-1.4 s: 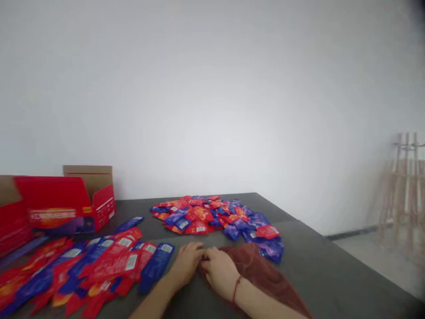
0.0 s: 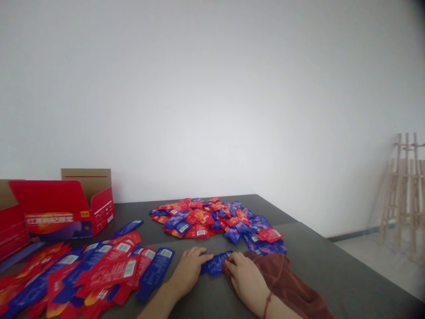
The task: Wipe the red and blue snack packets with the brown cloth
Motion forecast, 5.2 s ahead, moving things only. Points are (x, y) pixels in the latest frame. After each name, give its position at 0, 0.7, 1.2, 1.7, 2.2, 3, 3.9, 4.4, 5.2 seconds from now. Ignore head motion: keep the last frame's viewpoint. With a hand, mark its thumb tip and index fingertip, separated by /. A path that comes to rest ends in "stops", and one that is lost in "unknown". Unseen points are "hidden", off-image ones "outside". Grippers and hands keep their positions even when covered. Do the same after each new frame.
brown cloth: (282, 280) (279, 279) (280, 274) (270, 274) (279, 280) (272, 276) (280, 278) (278, 277) (279, 275)
blue snack packet: (216, 264) (212, 263) (217, 258) (209, 264) (215, 265) (209, 267) (202, 265) (155, 264) (155, 273)
left hand: (199, 264)/(214, 256) (199, 263)/(213, 256) (197, 264)/(212, 255) (197, 265)/(212, 257) (212, 273)/(217, 258) (209, 274)/(215, 252) (200, 275)/(203, 256) (149, 272)/(155, 262) (200, 237)/(206, 230)
right hand: (231, 270)/(226, 270) (224, 270)/(220, 269) (232, 253)/(229, 257) (216, 252)/(216, 255) (227, 259)/(225, 263) (217, 265)/(215, 265) (231, 255)/(229, 260) stops

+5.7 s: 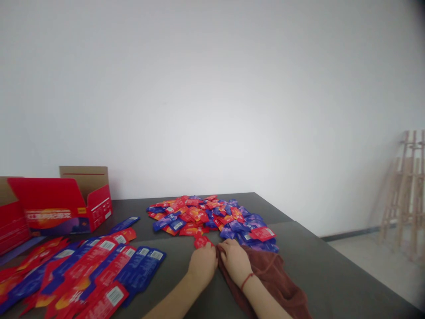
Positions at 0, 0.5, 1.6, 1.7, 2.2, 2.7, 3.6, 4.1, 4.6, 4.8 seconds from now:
brown cloth: (268, 276) (270, 274) (266, 279) (263, 278) (256, 275) (255, 277) (267, 274) (256, 275) (272, 280) (259, 275)
red snack packet: (202, 243) (211, 258) (205, 263) (201, 263) (200, 263) (193, 266) (207, 261) (194, 264) (207, 262) (198, 265)
left hand: (213, 256)/(213, 256) (203, 270)/(207, 254) (189, 265)/(197, 247) stops
right hand: (223, 250)/(218, 253) (225, 256)/(218, 258) (214, 263)/(212, 265) (209, 264)/(207, 267) (209, 256)/(207, 258) (199, 268)/(199, 269) (218, 252)/(218, 255) (198, 266)/(198, 266) (220, 260)/(219, 262) (203, 266)/(202, 265)

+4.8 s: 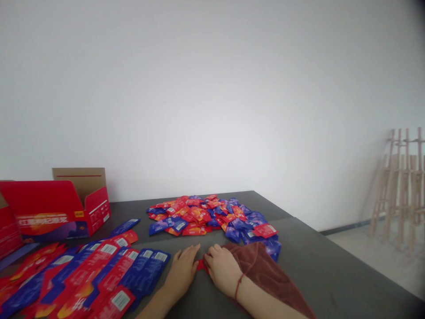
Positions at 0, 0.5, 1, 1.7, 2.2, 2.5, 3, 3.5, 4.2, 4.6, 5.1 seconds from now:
brown cloth: (264, 270) (276, 273) (277, 273) (274, 270) (270, 270) (268, 271) (259, 265) (269, 267) (264, 264) (265, 264) (270, 263)
red snack packet: (203, 264) (214, 262) (215, 265) (210, 263) (209, 261) (206, 261) (201, 265) (206, 256) (205, 255) (206, 258) (212, 258)
left hand: (193, 263)/(200, 248) (200, 269)/(206, 254) (198, 278)/(211, 253) (199, 260)/(203, 248) (198, 264)/(199, 251) (197, 264)/(199, 250) (196, 265)/(198, 249) (193, 263)/(198, 250) (194, 267)/(205, 245) (208, 274)/(212, 274) (210, 274)/(214, 282)
right hand: (208, 264)/(207, 264) (228, 255)/(227, 258) (228, 249)/(226, 254) (223, 251)/(219, 253) (218, 258)/(217, 260) (215, 266)/(213, 266) (205, 263)/(205, 263) (212, 270)/(210, 270) (211, 266)/(209, 267) (212, 258)/(210, 261) (225, 248)/(220, 248)

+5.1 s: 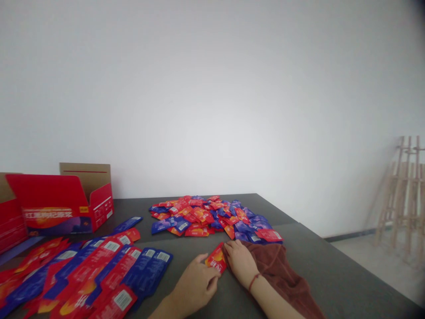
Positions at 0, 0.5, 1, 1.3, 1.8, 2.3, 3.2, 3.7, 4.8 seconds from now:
brown cloth: (275, 269) (283, 274) (284, 275) (291, 274) (290, 273) (284, 272) (276, 271) (291, 276) (290, 268)
blue snack packet: (154, 270) (154, 270) (154, 270) (154, 270) (154, 270) (154, 270) (154, 270) (154, 270) (130, 256)
red snack packet: (216, 261) (218, 275) (216, 284) (217, 276) (214, 272) (212, 271) (208, 265) (214, 276) (160, 272)
batch of flat red and blue snack packets: (84, 273) (84, 273) (84, 273) (84, 273) (84, 273) (84, 273) (84, 273) (84, 273) (82, 264)
left hand: (213, 277)/(218, 285) (215, 286)/(220, 268) (212, 290)/(217, 252) (217, 288)/(217, 257) (207, 265)/(211, 255) (200, 264)/(208, 254) (202, 266)/(210, 259) (201, 275)/(219, 265) (157, 263)/(162, 266)
right hand: (229, 251)/(224, 250) (224, 257)/(219, 260) (217, 269)/(203, 269) (233, 273)/(219, 269) (225, 272)/(218, 270) (226, 269)/(221, 272) (210, 284)/(204, 280) (234, 269)/(230, 277) (233, 270)/(228, 275)

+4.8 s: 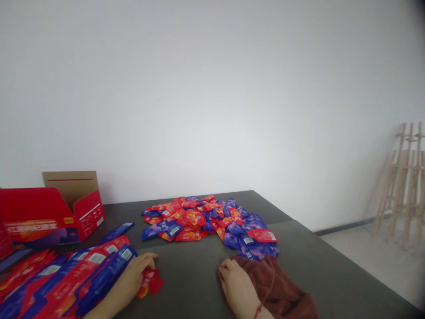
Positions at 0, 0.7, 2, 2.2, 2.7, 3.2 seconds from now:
brown cloth: (271, 285) (269, 285) hidden hidden (249, 274) (249, 274)
blue snack packet: (114, 269) (113, 253) hidden hidden hidden hidden
red snack packet: (149, 281) (111, 302) hidden hidden hidden hidden
heap of red and blue snack packets: (209, 220) (209, 220) (214, 225) (216, 226) (221, 230) (221, 227)
batch of flat red and blue snack packets: (66, 279) (66, 278) (76, 278) (76, 278) (76, 278) (65, 279)
left hand: (146, 272)/(152, 275) (136, 274)/(150, 256) unknown
right hand: (224, 275)/(219, 280) (225, 275)/(220, 280) (256, 221)/(256, 218) (251, 222)/(251, 219) (248, 223)/(247, 217) (237, 275)/(228, 250)

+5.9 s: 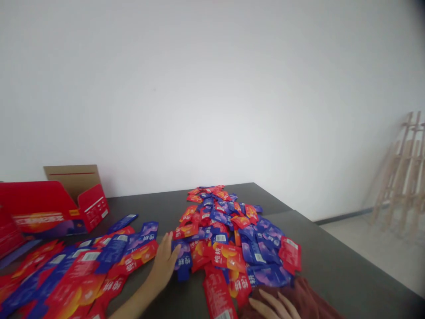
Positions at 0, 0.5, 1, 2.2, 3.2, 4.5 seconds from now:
brown cloth: hidden (307, 318) hidden (289, 312) outside (294, 314)
batch of flat red and blue snack packets: (76, 275) (76, 275) (68, 280) (60, 287) stops
red snack packet: (218, 295) (218, 295) hidden (225, 246) (224, 260) (224, 260)
blue snack packet: (183, 258) (198, 243) (193, 239) (183, 244) (227, 301) (217, 284)
left hand: (177, 245)/(173, 233) (193, 240)/(184, 231) (151, 241)/(148, 236) (177, 275)/(182, 260) outside (202, 299)/(211, 285)

